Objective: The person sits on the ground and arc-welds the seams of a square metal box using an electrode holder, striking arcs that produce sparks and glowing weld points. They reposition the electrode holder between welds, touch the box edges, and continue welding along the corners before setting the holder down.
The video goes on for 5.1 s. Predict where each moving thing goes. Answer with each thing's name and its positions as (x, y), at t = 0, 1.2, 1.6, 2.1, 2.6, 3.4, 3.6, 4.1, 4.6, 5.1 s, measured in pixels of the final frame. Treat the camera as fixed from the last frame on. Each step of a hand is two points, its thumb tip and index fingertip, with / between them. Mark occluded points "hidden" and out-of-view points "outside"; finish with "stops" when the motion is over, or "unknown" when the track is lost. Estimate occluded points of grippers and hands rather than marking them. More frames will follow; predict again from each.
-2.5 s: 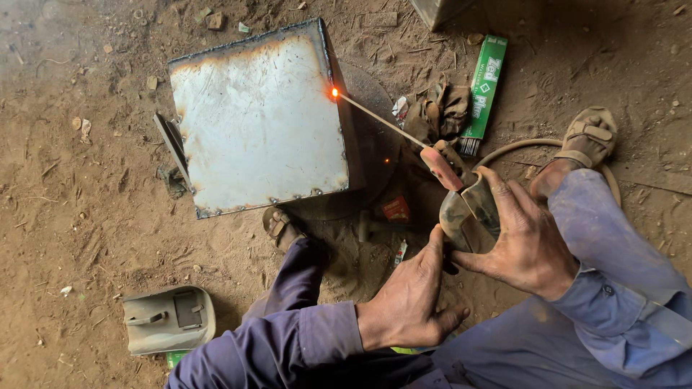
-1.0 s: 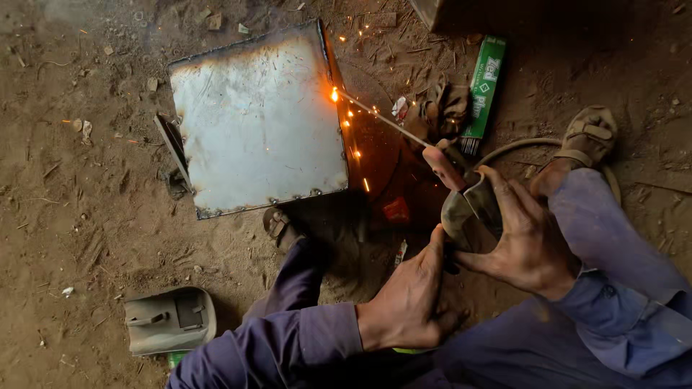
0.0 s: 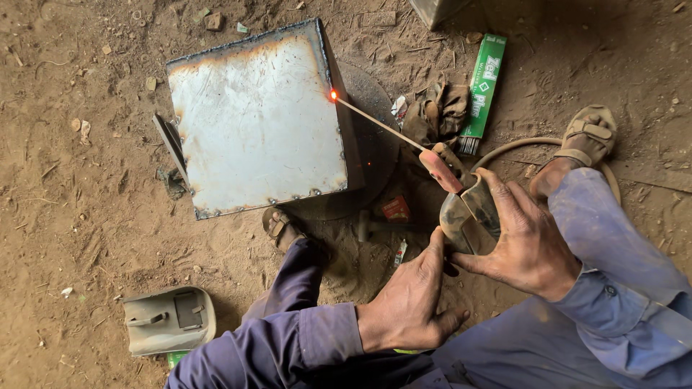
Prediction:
electrode holder with welding rod: (464, 190) (464, 190) (473, 186) (495, 194) (453, 221) (479, 153) (506, 129) (520, 113) (518, 128) (518, 128)
left hand: (462, 316)/(437, 221) (463, 316)/(442, 223) (458, 309)/(436, 216) (424, 310)/(439, 245) (401, 286)/(417, 252) (391, 300)/(417, 266) (391, 302)/(411, 268) (367, 310)/(388, 275) (400, 309)/(414, 270) (385, 251)/(388, 216)
right hand: (452, 258)/(485, 164) (446, 261)/(483, 167) (453, 252)/(490, 162) (448, 223)/(481, 163) (445, 231)/(456, 202) (460, 158)/(483, 146) (482, 140)/(507, 121) (490, 129)/(521, 122) (394, 228)/(391, 219) (371, 235)/(368, 221)

